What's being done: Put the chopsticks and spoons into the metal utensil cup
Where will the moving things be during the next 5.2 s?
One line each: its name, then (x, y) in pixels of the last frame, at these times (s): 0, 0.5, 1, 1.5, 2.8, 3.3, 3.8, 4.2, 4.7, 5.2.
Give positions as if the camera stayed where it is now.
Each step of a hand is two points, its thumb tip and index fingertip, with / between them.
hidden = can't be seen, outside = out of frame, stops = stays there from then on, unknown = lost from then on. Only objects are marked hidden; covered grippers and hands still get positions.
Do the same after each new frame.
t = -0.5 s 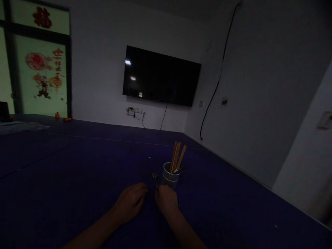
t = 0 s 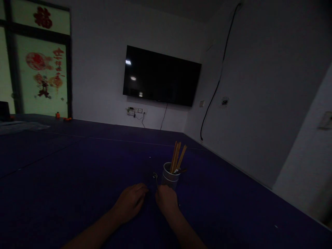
metal spoon: (157, 182) (154, 177) (151, 173) (145, 173) (141, 178) (141, 179) (184, 165) (187, 166) (181, 167) (179, 167)
left hand: (142, 196)/(150, 194) (142, 196)/(150, 194) (142, 194)/(150, 177) (138, 191)/(149, 174) (138, 189)/(144, 173) (139, 189)/(144, 174) (143, 192)/(147, 174) (143, 193)/(148, 176) (143, 194)/(150, 178) (143, 194)/(150, 179)

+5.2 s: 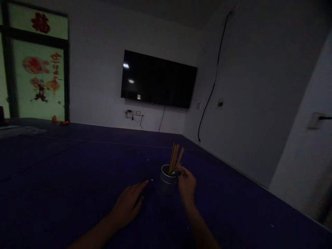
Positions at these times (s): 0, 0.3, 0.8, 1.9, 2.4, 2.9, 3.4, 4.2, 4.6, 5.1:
metal utensil cup: (168, 180) (168, 180) (168, 180) (170, 176) (192, 177) (192, 178) stops
bunch of wooden chopsticks: (174, 159) (174, 159) (174, 159) (178, 159) (200, 161) stops
left hand: (141, 198)/(148, 182) (142, 198)/(149, 184) (142, 196)/(143, 199) (143, 197)/(144, 198) (144, 196)/(144, 201) (144, 197)/(143, 203) (144, 200)/(146, 186) (141, 200)/(144, 200) (143, 202)/(138, 207) (142, 203)/(139, 208)
right hand: (180, 168)/(178, 167) (182, 177)/(178, 177) (143, 189)/(141, 203) (169, 179)/(166, 172) (189, 176)/(186, 169) (187, 177)/(186, 170) (146, 188)/(145, 195) (138, 197)/(138, 204) (138, 197)/(140, 207) (138, 198)/(141, 207)

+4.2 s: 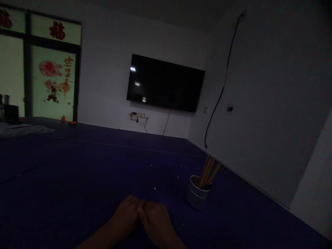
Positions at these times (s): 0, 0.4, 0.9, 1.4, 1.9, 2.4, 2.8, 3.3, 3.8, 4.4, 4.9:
metal utensil cup: (198, 193) (198, 193) (198, 193) (198, 193) (201, 191) (200, 189) (181, 185) (146, 194) (115, 173) (110, 173) (108, 172)
bunch of wooden chopsticks: (209, 172) (209, 172) (209, 172) (209, 172) (209, 172) (208, 172) (187, 164) (146, 169) (114, 153) (107, 153) (106, 152)
metal spoon: hidden hidden hidden hidden hidden hidden (195, 181) (162, 183) (127, 159) (121, 159) (120, 159)
white ceramic spoon: hidden hidden hidden hidden hidden hidden hidden (156, 186) (123, 162) (117, 162) (116, 162)
left hand: (142, 211)/(145, 210) (144, 213)/(139, 218) (143, 213)/(139, 219) (145, 212)/(142, 217) (146, 208)/(141, 218) (147, 209)/(142, 219) (146, 207)/(144, 210) (148, 207)/(142, 179) (122, 176)/(112, 166) (117, 174)/(108, 165) (114, 168)/(98, 161)
right hand: (139, 207)/(139, 215) (139, 207)/(141, 218) (139, 209)/(142, 219) (150, 196)/(152, 195) (187, 183)/(187, 176) (193, 188)/(189, 179) (181, 186)/(176, 180) (149, 198)/(143, 194) (147, 212)/(136, 213) (148, 216)/(138, 220) (146, 219)/(136, 223)

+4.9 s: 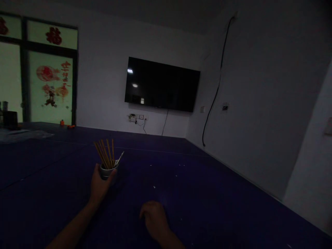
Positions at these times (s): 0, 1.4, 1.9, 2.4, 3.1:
left hand: (114, 169)/(98, 163) (112, 155)/(110, 155) unknown

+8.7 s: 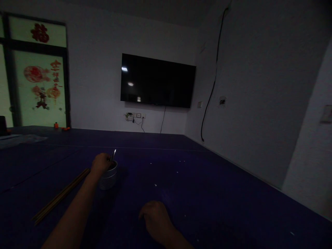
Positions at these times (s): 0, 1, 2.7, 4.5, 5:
metal spoon: (113, 157) (116, 157) hidden hidden (87, 190)

